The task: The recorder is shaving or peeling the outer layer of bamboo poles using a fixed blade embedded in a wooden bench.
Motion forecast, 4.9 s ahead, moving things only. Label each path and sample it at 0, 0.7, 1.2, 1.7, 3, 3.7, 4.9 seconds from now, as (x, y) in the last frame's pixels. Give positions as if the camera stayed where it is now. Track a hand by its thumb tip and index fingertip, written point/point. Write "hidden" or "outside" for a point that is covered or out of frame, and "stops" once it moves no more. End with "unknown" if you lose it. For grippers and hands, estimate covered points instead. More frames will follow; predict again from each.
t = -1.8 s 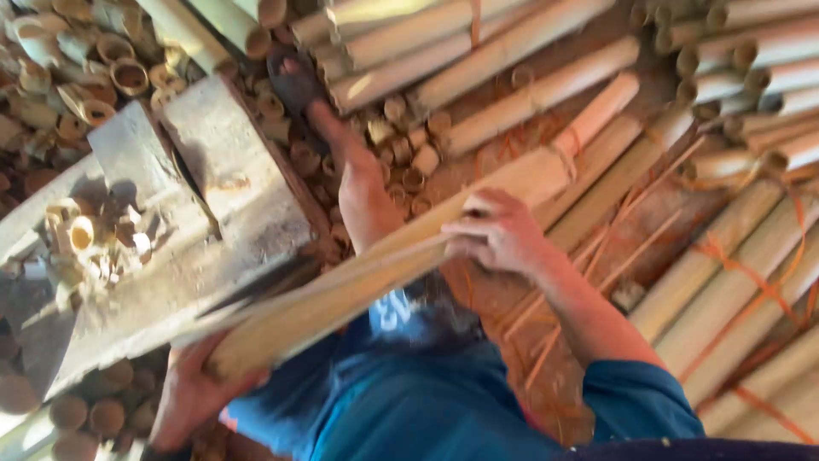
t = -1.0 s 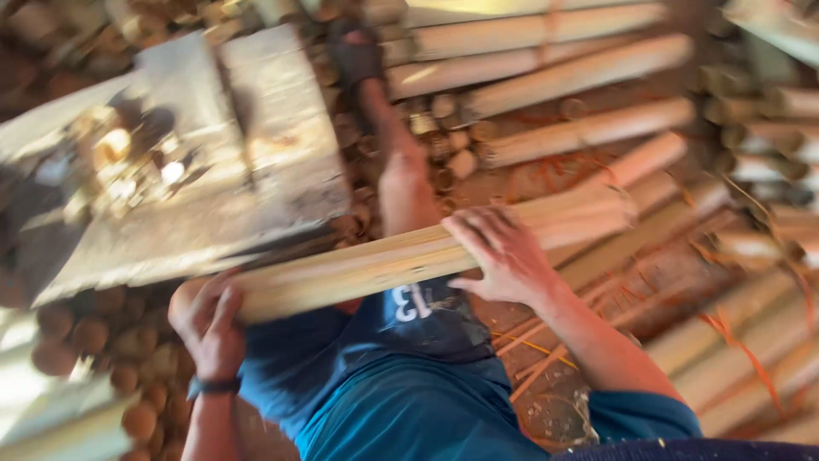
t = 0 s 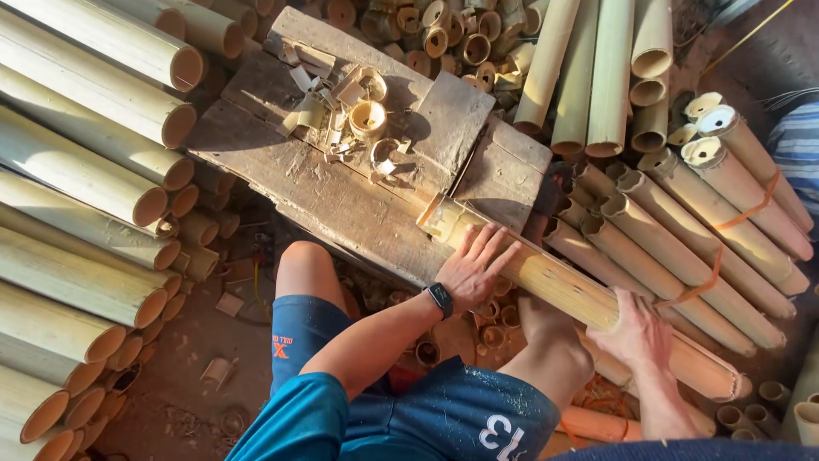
bamboo tube: (578, 297) (582, 274) (590, 267) (589, 270) (532, 374) (552, 391) (731, 348)
thin bamboo measuring stick: (595, 289) (613, 276) (626, 266) (625, 267) (544, 364) (544, 369) hidden
left hand: (497, 280)/(518, 239) (516, 233)/(521, 216) (513, 255)/(526, 207) (519, 265)/(531, 216) (404, 253)/(385, 246) (439, 310)/(412, 275) (528, 326)/(519, 264)
right hand: (591, 333)/(617, 287) (593, 315)/(627, 270) (595, 302)/(636, 258) (597, 311)/(638, 267) (560, 418)/(586, 367) (591, 404)/(592, 381) (750, 381)/(765, 370)

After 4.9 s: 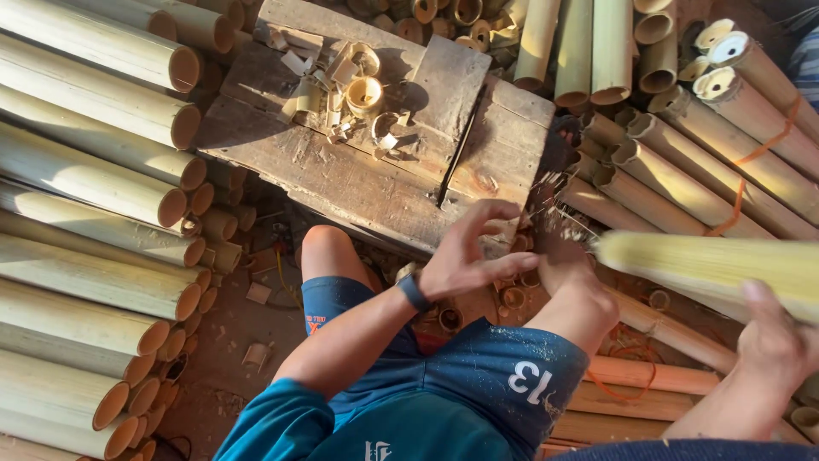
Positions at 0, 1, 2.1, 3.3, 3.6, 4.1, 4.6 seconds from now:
bamboo tube: (729, 275) (584, 257) (590, 236) (597, 225) (594, 220) (593, 225) (589, 230)
thin bamboo measuring stick: hidden hidden (632, 243) (632, 218) (629, 215) hidden hidden
left hand: (529, 265)/(517, 210) (510, 248)/(520, 200) (519, 233)/(533, 178) (513, 223)/(519, 183) (520, 227)/(526, 171) (514, 224)/(526, 174) (522, 240)/(528, 193)
right hand: (749, 303)/(763, 292) (595, 290)/(617, 242) (593, 272)/(631, 227) (588, 255)/(621, 219) (590, 254)/(624, 219) (598, 246)/(628, 214) (591, 259)/(626, 225)

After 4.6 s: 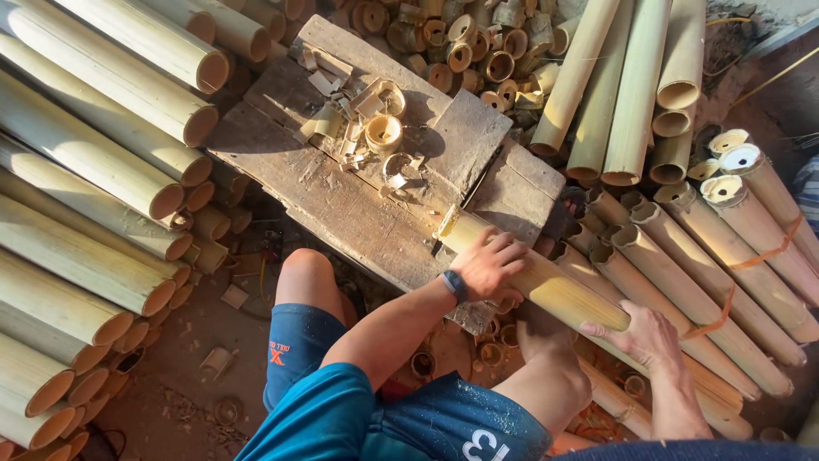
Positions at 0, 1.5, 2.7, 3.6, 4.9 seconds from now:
bamboo tube: (586, 307) (513, 422) (623, 387) (608, 80) (608, 80)
thin bamboo measuring stick: hidden hidden (607, 394) (633, 258) (705, 412)
bamboo tube: (676, 379) (676, 379) (676, 379) (676, 379) (701, 411)
left hand: (517, 303)/(533, 259) (419, 378)/(426, 349) (611, 372)/(594, 354) (527, 384)/(532, 381) (539, 399)/(542, 393)
right hand: (583, 334)/(624, 304) (547, 439)/(580, 398) outside (607, 335)/(592, 352) (628, 385)/(617, 382)

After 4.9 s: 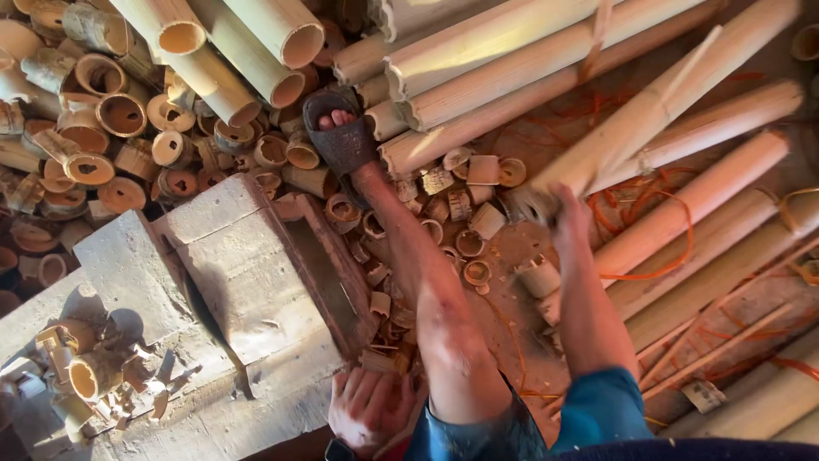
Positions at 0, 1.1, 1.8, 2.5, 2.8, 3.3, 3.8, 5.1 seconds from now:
thin bamboo measuring stick: (646, 115) outside (435, 401) hidden hidden hidden hidden hidden
bamboo tube: (659, 102) (421, 441) (474, 363) (431, 227) (437, 223) (437, 228) (433, 221) (479, 319)
left hand: (405, 377)/(395, 375) outside outside (306, 349)/(257, 308) (310, 329)/(290, 294) (296, 356)/(253, 303) (295, 354)/(245, 306) outside/(200, 436)
right hand: (556, 183)/(555, 184) outside (465, 442)/(441, 399) (423, 309)/(401, 227) (418, 311)/(401, 234) (413, 311)/(399, 230) (402, 315)/(396, 225) outside/(430, 381)

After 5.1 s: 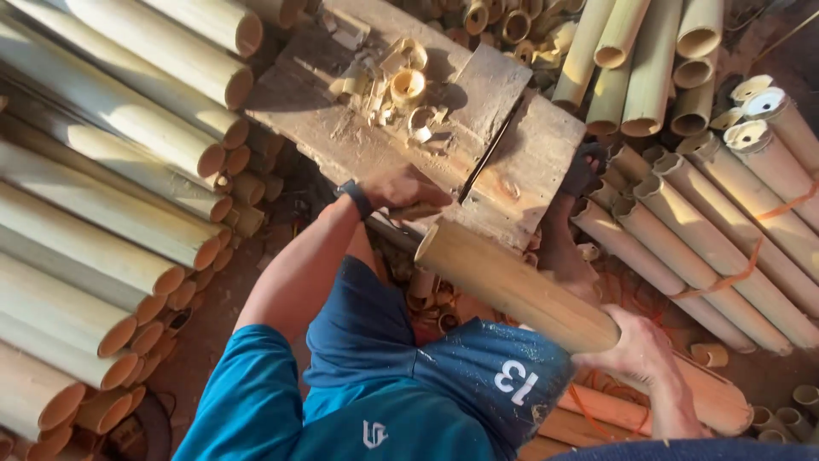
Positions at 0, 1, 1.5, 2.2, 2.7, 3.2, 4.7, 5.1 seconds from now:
thin bamboo measuring stick: hidden (568, 307) (574, 344) (630, 244) (605, 272) (620, 249) (626, 214) hidden
bamboo tube: (578, 323) (583, 328) (577, 344) (653, 167) (596, 280) (605, 255) (611, 232) (617, 227)
left hand: (439, 194)/(451, 189) (450, 227)/(441, 220) (460, 259)/(449, 251) (644, 284)/(662, 213) (562, 214)/(540, 211) (533, 253)/(553, 205) (546, 246)/(565, 201) (550, 223)/(555, 169)
right hand: (576, 362)/(595, 313) (582, 331)/(594, 311) (606, 359)/(579, 334) (669, 329)/(699, 265) (604, 301)/(628, 274) (591, 283)/(620, 231) (609, 272)/(643, 231) (606, 260)/(644, 219)

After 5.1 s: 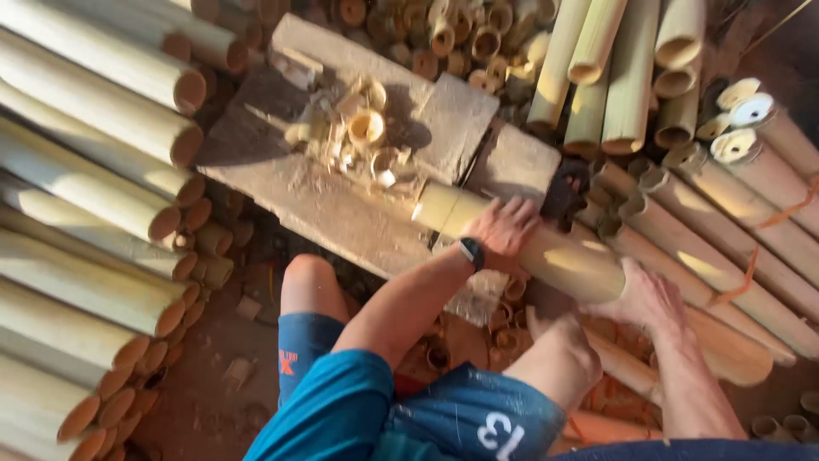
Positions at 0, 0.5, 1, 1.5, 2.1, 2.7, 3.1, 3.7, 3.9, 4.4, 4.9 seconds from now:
thin bamboo measuring stick: hidden hidden hidden hidden (593, 294) (599, 267) (603, 273) (593, 336) (616, 413) (641, 362) hidden
bamboo tube: (591, 279) (595, 284) (569, 351) (541, 397) (591, 331) (594, 295) (590, 297) (593, 366) (581, 429) (603, 403) (610, 367)
short bamboo ring offcut: hidden hidden hidden hidden hidden hidden (433, 214) (468, 215) (410, 292) (413, 325) (410, 336)
left hand: (521, 277)/(524, 218) (517, 280)/(543, 216) (369, 273)/(334, 255) (380, 280)/(394, 267) (502, 314)/(510, 271) (508, 259)/(520, 218) (518, 295)/(530, 246) (420, 268)/(387, 241) (415, 302)/(396, 261) (423, 336)/(417, 313) (414, 346)/(414, 336)
right hand: (582, 313)/(619, 265) (579, 323)/(613, 275) (563, 393)/(595, 338) (546, 445)/(590, 373) (582, 358)/(623, 311) (586, 329)/(616, 273) (586, 329)/(614, 273) (584, 406)/(613, 360) (566, 457)/(586, 398) outside/(618, 430) (602, 396)/(608, 374)

